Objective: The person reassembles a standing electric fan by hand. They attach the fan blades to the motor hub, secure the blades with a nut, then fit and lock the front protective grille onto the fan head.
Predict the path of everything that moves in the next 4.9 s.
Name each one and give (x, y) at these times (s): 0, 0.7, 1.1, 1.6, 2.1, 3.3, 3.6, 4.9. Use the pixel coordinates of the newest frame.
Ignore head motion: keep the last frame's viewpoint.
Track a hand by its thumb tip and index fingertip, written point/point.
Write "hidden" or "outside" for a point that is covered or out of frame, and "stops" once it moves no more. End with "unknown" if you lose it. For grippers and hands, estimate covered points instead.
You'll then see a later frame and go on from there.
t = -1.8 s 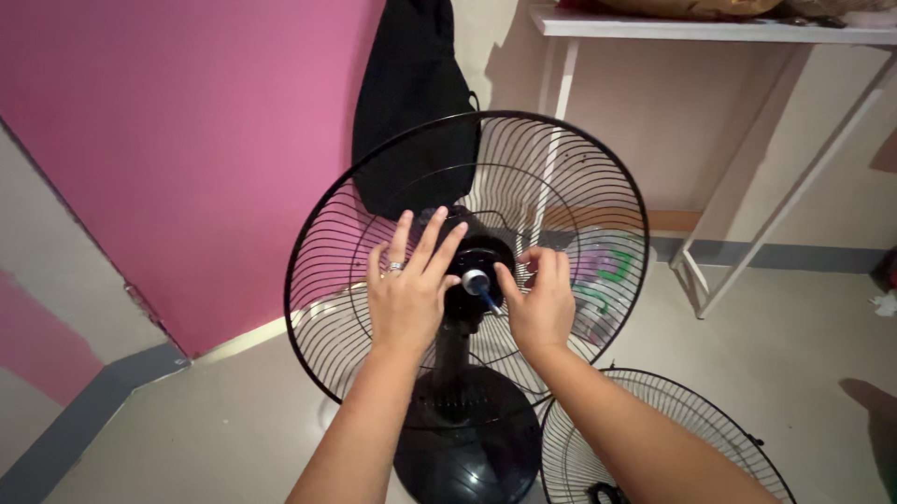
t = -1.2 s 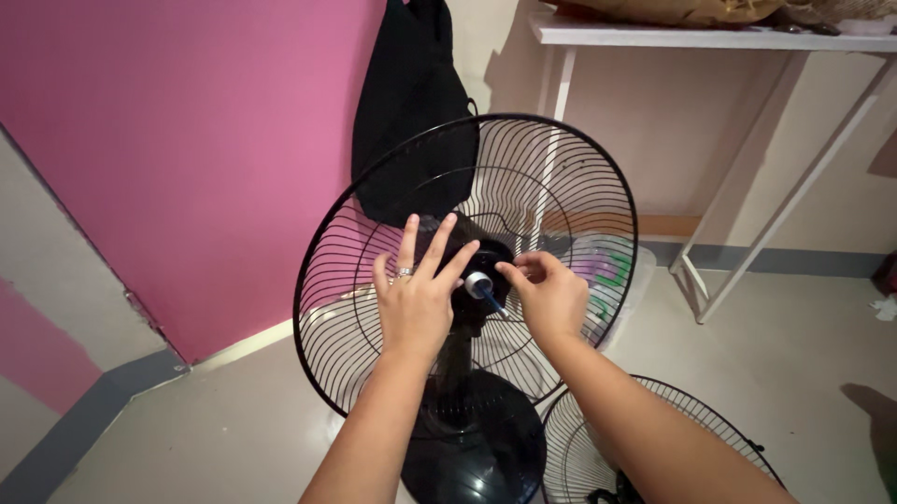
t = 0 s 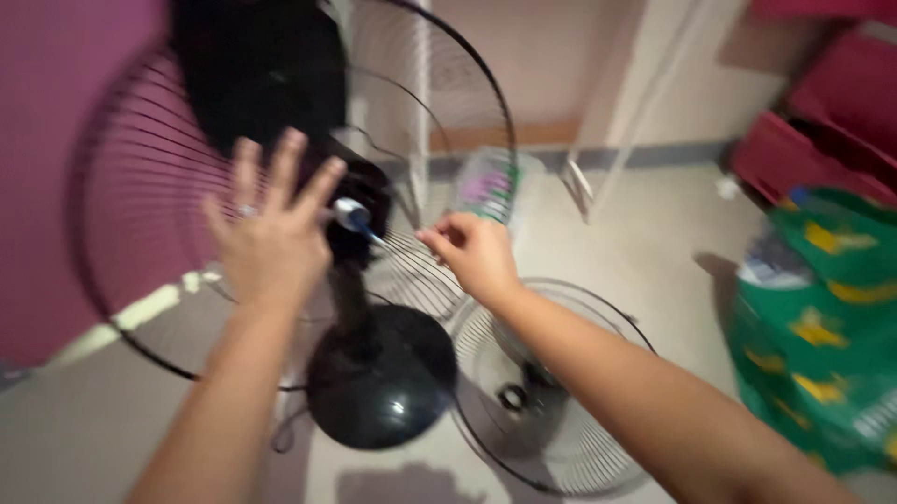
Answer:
black wire rear fan grille: (301, 189) (322, 196) (320, 196) (344, 213) stops
gray three-blade fan propeller: (540, 381) (540, 381) (540, 381) (540, 381) (540, 381) (529, 340) (525, 347) (520, 359)
black plastic ring nut: (513, 399) (513, 399) (513, 399) (513, 399) (513, 399) (513, 399) (513, 399) (548, 385)
left hand: (327, 215)/(337, 170) (296, 220)/(314, 176) (301, 229)/(314, 185) (526, 343)/(543, 322) (518, 396)/(517, 379) (534, 336)/(518, 340) (519, 334)/(521, 346) (513, 349)/(505, 357)
right hand: (419, 234)/(431, 240) (516, 301)/(521, 307) (527, 345)/(532, 352) (530, 346)/(532, 351) (536, 386)/(533, 384) (553, 412)/(550, 409) (544, 417)/(553, 381) (545, 398)/(562, 376)

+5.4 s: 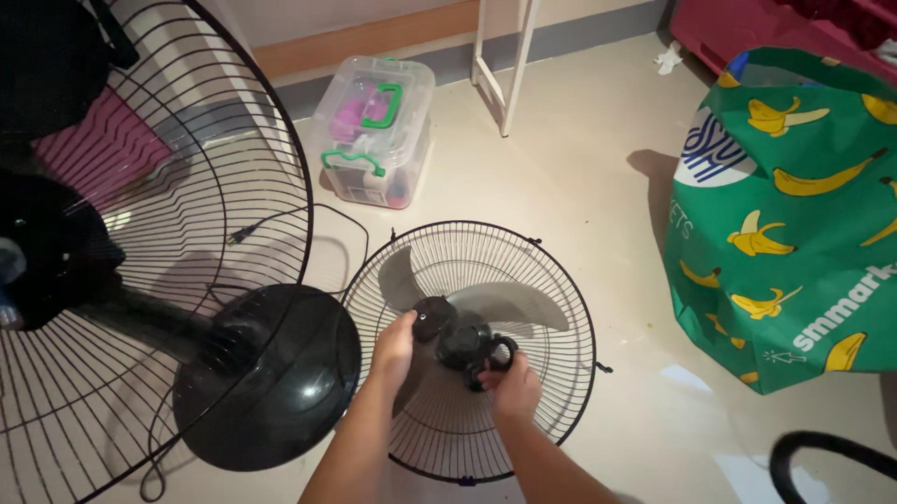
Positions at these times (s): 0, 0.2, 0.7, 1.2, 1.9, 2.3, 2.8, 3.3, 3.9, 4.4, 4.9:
gray three-blade fan propeller: (433, 319) (432, 322) (443, 343) (447, 357) stops
black plastic ring nut: (500, 354) (490, 358) (474, 354) (419, 341) (132, 411) (35, 407) (32, 363) (56, 350) (3, 354) outside outside
left hand: (409, 312)/(416, 326) (411, 319)/(420, 323) (435, 349)/(423, 348) (404, 336)/(414, 343) (128, 387)/(187, 362) (48, 381)/(108, 354) (57, 357)/(88, 322) (71, 345)/(97, 307) (23, 347)/(43, 296) (8, 334)/(40, 279) (61, 338)/(67, 290)
right hand: (522, 351)/(494, 363) (514, 352)/(487, 369) (497, 337)/(476, 358) (443, 316)/(421, 349) (220, 340)/(208, 365) (142, 367)/(141, 358) (147, 344)/(140, 328) (143, 352)/(151, 326) (130, 355)/(138, 277) (117, 351)/(131, 281) (51, 378)/outside

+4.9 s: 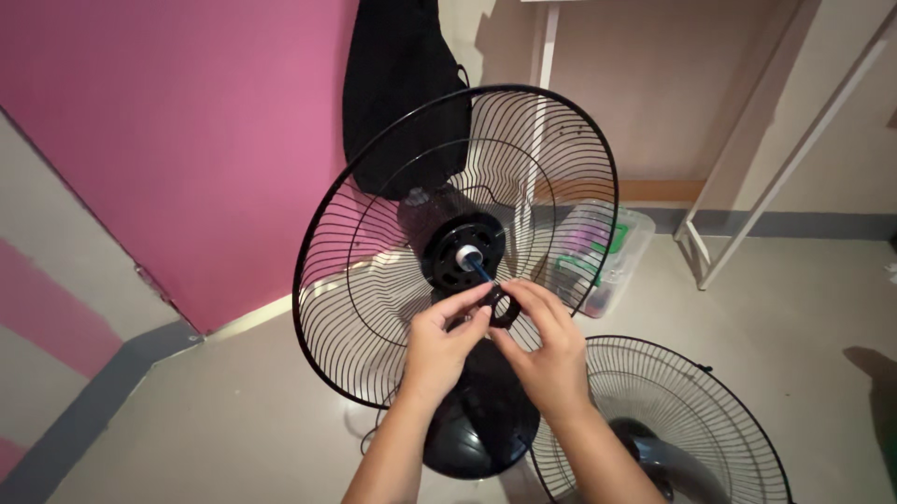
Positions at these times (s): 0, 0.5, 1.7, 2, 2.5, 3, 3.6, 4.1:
black wire rear fan grille: (457, 248) (457, 248) (457, 248) (457, 248) (455, 258) (450, 263) stops
black plastic ring nut: (500, 305) (503, 310) (474, 264) (477, 267) (471, 270) (465, 272) stops
left hand: (487, 311)/(488, 286) (443, 286)/(445, 270) (457, 263)/(460, 244) (463, 246)/(477, 208) (413, 153)/(411, 114) (394, 149)/(423, 115) (383, 146)/(411, 112) (388, 152)/(416, 122)
right hand: (494, 329)/(509, 282) (486, 322)/(520, 292) (464, 285)/(484, 249) (463, 289)/(478, 251) (452, 282)/(484, 252) (445, 267)/(483, 275) (455, 264)/(476, 296) (460, 259)/(465, 301)

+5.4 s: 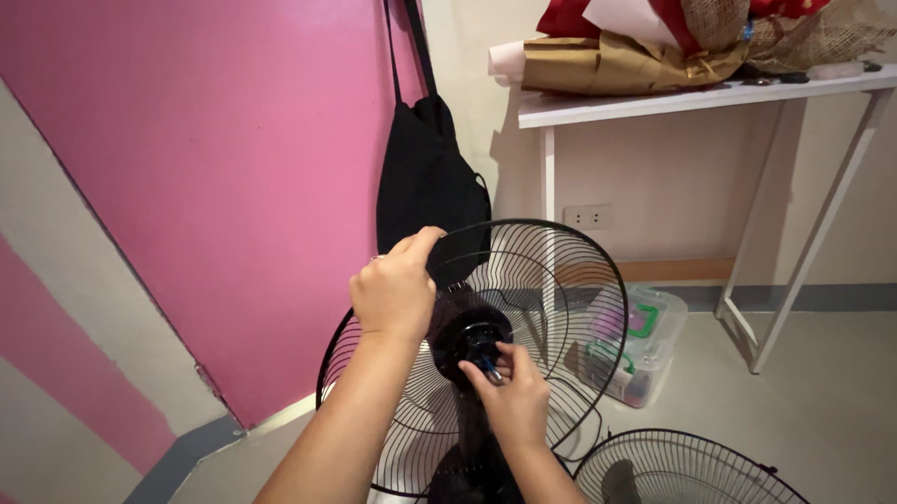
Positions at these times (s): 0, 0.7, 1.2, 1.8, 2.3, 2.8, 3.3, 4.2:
left hand: (412, 264)/(436, 238) (415, 266)/(439, 239) (405, 260)/(426, 233) (429, 245)/(447, 222) (438, 228)/(451, 217) (399, 239)/(409, 224) (385, 265)/(390, 242) (466, 376)/(461, 315)
right hand: (465, 365)/(501, 347) (474, 358)/(498, 380) (464, 366)/(500, 359) stops

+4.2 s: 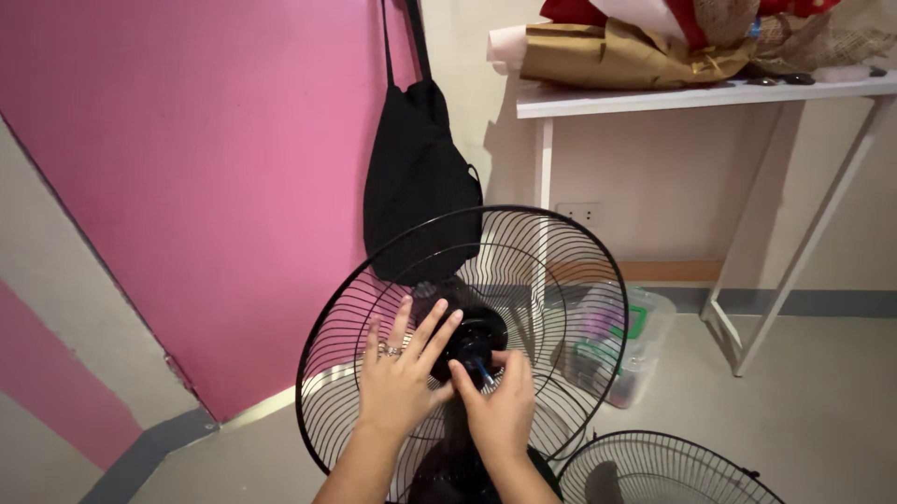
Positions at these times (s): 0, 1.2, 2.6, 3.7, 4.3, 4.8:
left hand: (459, 375)/(457, 311) (445, 366)/(479, 291) (444, 384)/(483, 308) (447, 386)/(477, 309) stops
right hand: (454, 364)/(493, 360) (563, 417)/(583, 430) (544, 453)/(534, 440) (541, 456)/(534, 443) (540, 454)/(534, 440) (539, 447)/(540, 437)

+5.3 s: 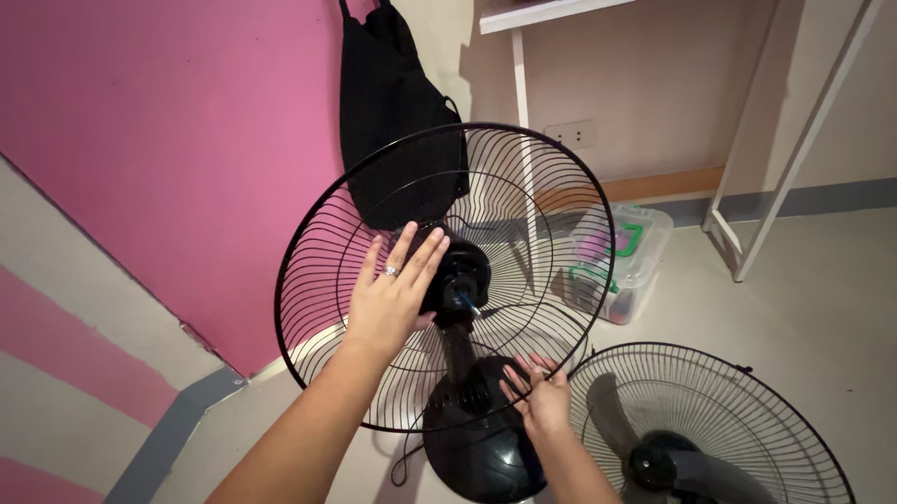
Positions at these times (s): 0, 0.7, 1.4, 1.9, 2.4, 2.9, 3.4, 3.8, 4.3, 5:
right hand: (536, 366)/(534, 357) (536, 367)/(534, 358) (497, 347)/(541, 315) (444, 307)/(451, 275) (440, 305)/(461, 274) (438, 312)/(457, 269) (435, 311)/(460, 273) (440, 308)/(464, 281) (441, 313)/(467, 306) (443, 312)/(464, 284)

